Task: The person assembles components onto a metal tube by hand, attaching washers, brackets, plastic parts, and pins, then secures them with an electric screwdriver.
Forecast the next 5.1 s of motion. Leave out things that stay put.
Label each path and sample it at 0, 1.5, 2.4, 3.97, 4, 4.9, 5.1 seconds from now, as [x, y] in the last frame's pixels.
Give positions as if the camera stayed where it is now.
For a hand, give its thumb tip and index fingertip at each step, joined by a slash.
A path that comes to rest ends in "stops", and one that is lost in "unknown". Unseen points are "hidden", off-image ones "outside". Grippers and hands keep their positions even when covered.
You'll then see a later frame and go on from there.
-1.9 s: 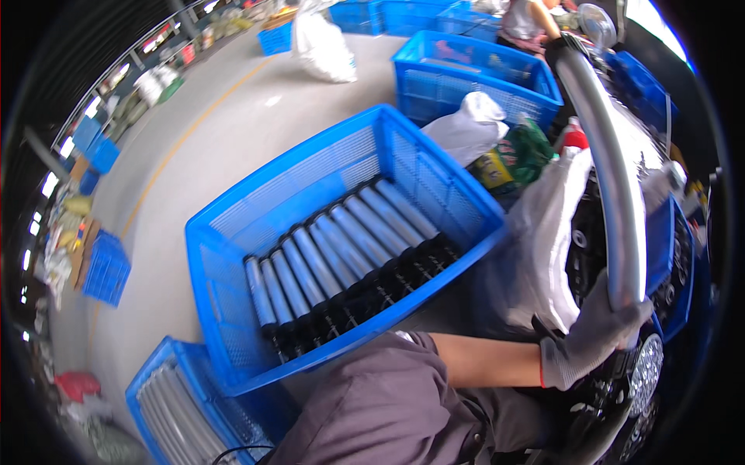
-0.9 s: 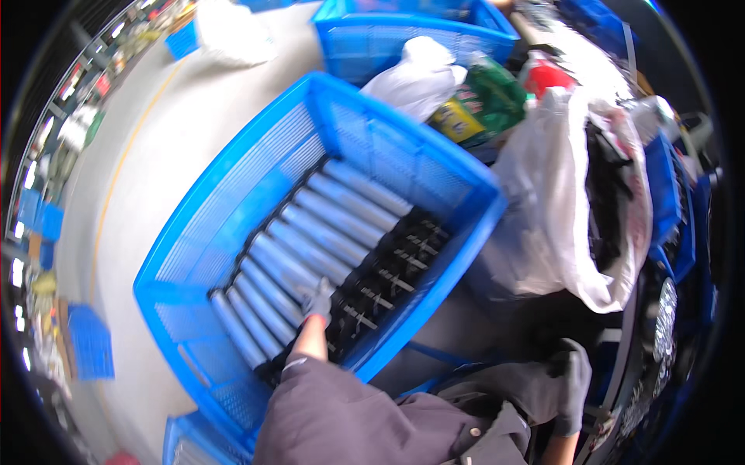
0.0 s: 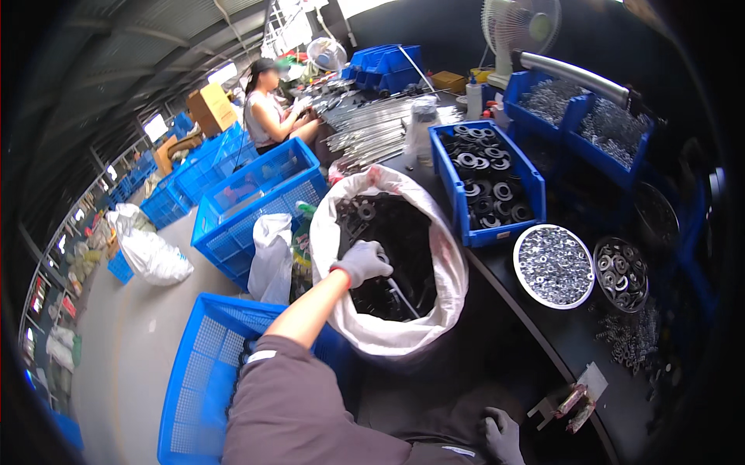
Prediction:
black caulking gun handle frame: [387, 279] [629, 334] [669, 356] [660, 366] [660, 365] [663, 355] [658, 350]
left hand: [388, 271]/[382, 256] [623, 333]/[629, 325] [666, 367]/[668, 359] [656, 378]/[658, 370] [656, 377]/[658, 370] [656, 377]/[663, 354] [651, 373]/[655, 358]
right hand: [490, 421]/[490, 409] [644, 354]/[646, 356] [667, 381]/[668, 381] [649, 409]/[662, 397] [647, 409]/[659, 397] [659, 392]/[659, 395] [643, 401]/[646, 401]

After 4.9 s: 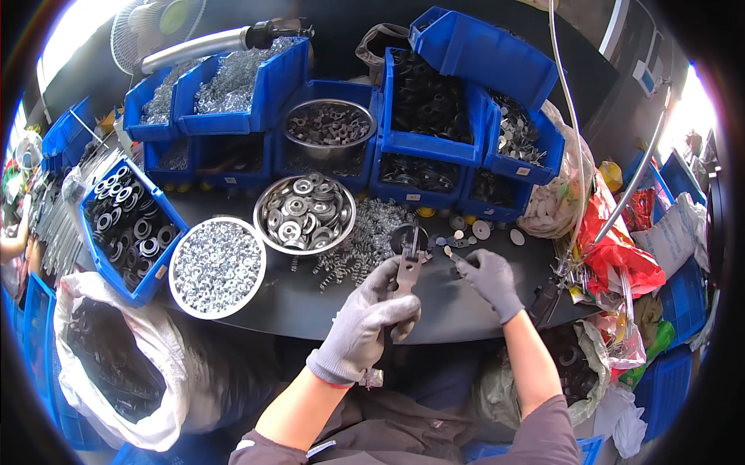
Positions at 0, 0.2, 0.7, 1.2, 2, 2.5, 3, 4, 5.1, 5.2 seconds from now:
black caulking gun handle frame: [405, 265] [392, 266] [400, 284] [409, 302] [409, 294] [407, 292] [419, 309] [252, 402] [279, 442] [289, 449]
long steel push rod: hidden hidden hidden hidden hidden [626, 291] [622, 319] [424, 360] [425, 371] [424, 381]
left hand: [412, 297]/[410, 259] [397, 301]/[401, 269] [383, 318]/[401, 277] [403, 350]/[404, 316] [414, 342]/[395, 299] [407, 336]/[404, 297] [419, 364]/[406, 304] [203, 444]/[275, 390] outside/[301, 446] outside/[305, 450]
right hand: [464, 262]/[469, 261] [455, 276]/[460, 271] [439, 290]/[438, 278] [426, 298]/[419, 296] [422, 302]/[420, 289] [616, 302]/[625, 301] [612, 347]/[610, 352] [458, 372]/[452, 365] [437, 373]/[424, 365] [434, 380]/[418, 374]

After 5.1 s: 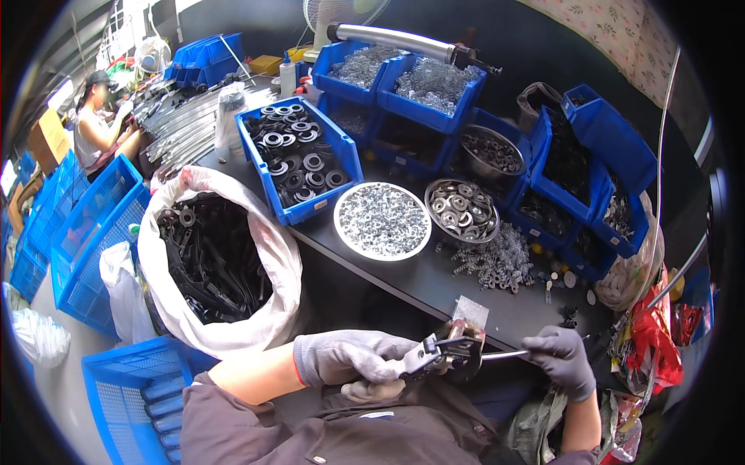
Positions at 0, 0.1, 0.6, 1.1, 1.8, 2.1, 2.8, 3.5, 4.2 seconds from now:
black caulking gun handle frame: [445, 355] [450, 363] [444, 354] [447, 350] [452, 299] [456, 304] [463, 303] [473, 299] [471, 301]
long steel push rod: [520, 353] [516, 362] [524, 363] [509, 372] [480, 265] [466, 279] [464, 304] [484, 275] [514, 263]
left hand: [397, 373]/[439, 372] [401, 379]/[440, 377] [398, 359]/[439, 363] [403, 358]/[438, 364] [440, 334]/[447, 305] [447, 341]/[449, 306] [452, 334]/[454, 305] [463, 334]/[459, 300] [460, 335]/[463, 302]
right hand: [527, 358]/[522, 348] [521, 364]/[516, 353] [527, 361]/[518, 356] [512, 381]/[502, 367] [473, 315]/[470, 306] [471, 318]/[466, 313] [478, 319]/[479, 310] [486, 306]/[476, 303] [496, 304]/[486, 304]

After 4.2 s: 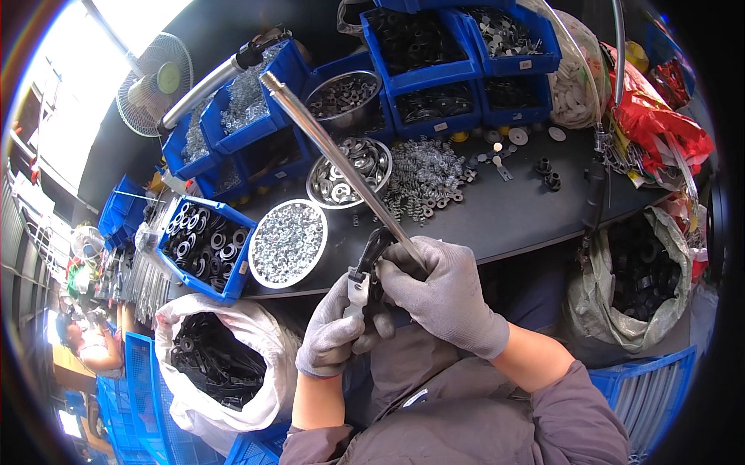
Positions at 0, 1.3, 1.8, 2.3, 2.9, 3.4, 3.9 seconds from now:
black caulking gun handle frame: [369, 273] [326, 334] [346, 389] [368, 420] [366, 396] [368, 388] [353, 409]
long steel push rod: [378, 207] [512, 286] [474, 334] [482, 354] [479, 347] [467, 346] [457, 350]
small coil spring: hidden [325, 331] [348, 389] hidden hidden hidden hidden
small thick metal washer: hidden [339, 324] [361, 385] hidden hidden hidden hidden
left hand: [359, 324]/[377, 272] [285, 376]/[343, 328] [304, 418]/[365, 382] [326, 446]/[382, 424] [324, 417]/[387, 397] [330, 401]/[380, 385] [308, 437]/[370, 410]
right hand: [384, 265]/[384, 267] [517, 280]/[510, 272] [472, 338]/[470, 334] [480, 362]/[476, 354] [465, 358]/[459, 350] [446, 358]/[446, 355] [445, 375]/[428, 363]

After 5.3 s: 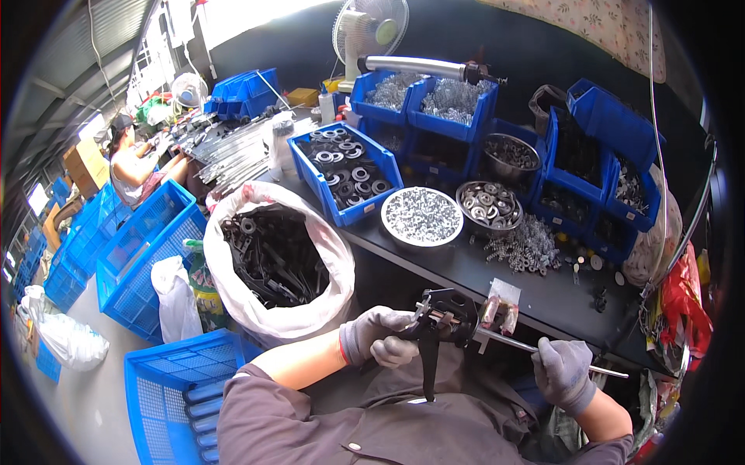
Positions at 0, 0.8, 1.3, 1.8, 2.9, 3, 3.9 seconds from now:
black caulking gun handle frame: [440, 323] [436, 323] [438, 359] [437, 346] [511, 376] [501, 359] [557, 288]
long steel push rod: [541, 352] [527, 353] [521, 383] [514, 351] [563, 273] [570, 275] [615, 222]
left hand: [401, 317]/[449, 326] [396, 320]/[447, 329] [396, 351]/[438, 365] [394, 351]/[441, 360] [479, 390]/[512, 365] [474, 377]/[506, 356] [537, 300]/[558, 286]
right hand: [533, 356]/[538, 347] [527, 356]/[529, 350] [520, 382]/[515, 385] [510, 352]/[511, 344] [580, 229]/[579, 273] [586, 234]/[577, 281] [615, 198]/[613, 231]

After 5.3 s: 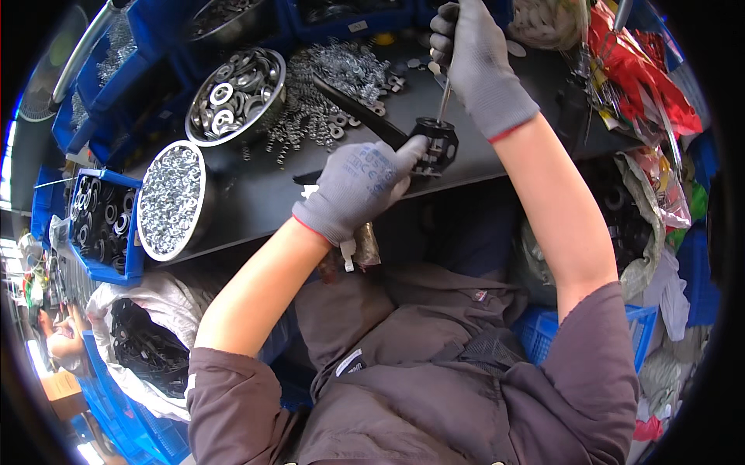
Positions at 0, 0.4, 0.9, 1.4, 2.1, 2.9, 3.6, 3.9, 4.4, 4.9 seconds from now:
black caulking gun handle frame: [414, 146] [380, 243] [135, 374] [214, 383] [216, 391] [270, 422] [262, 399] [245, 409] [248, 391] [246, 402]
long steel push rod: [454, 52] [387, 16] [262, 244] [333, 368] [362, 292] [430, 298] [397, 351] [375, 336] [377, 335] [431, 283]
small coil spring: hidden hidden [128, 368] [205, 378] hidden hidden hidden [238, 403] hidden hidden
small thick metal washer: hidden hidden [130, 369] [211, 378] hidden hidden hidden [245, 407] hidden hidden
left hand: [401, 178]/[417, 140] [346, 301]/[361, 207] [136, 385]/[149, 375] [194, 391]/[230, 377] [209, 412]/[247, 392] [252, 440]/[296, 403] [238, 397]/[281, 401] [225, 408]/[261, 411] [224, 402]/[273, 385] [271, 405]/[256, 381]
right hand: outside/[452, 11] outside [312, 219]/[209, 250] [324, 380]/[313, 346] [368, 291]/[334, 295] [397, 293]/[390, 281] [371, 360]/[414, 349] [350, 354]/[373, 338] [356, 350]/[387, 342] [420, 295]/[442, 293]

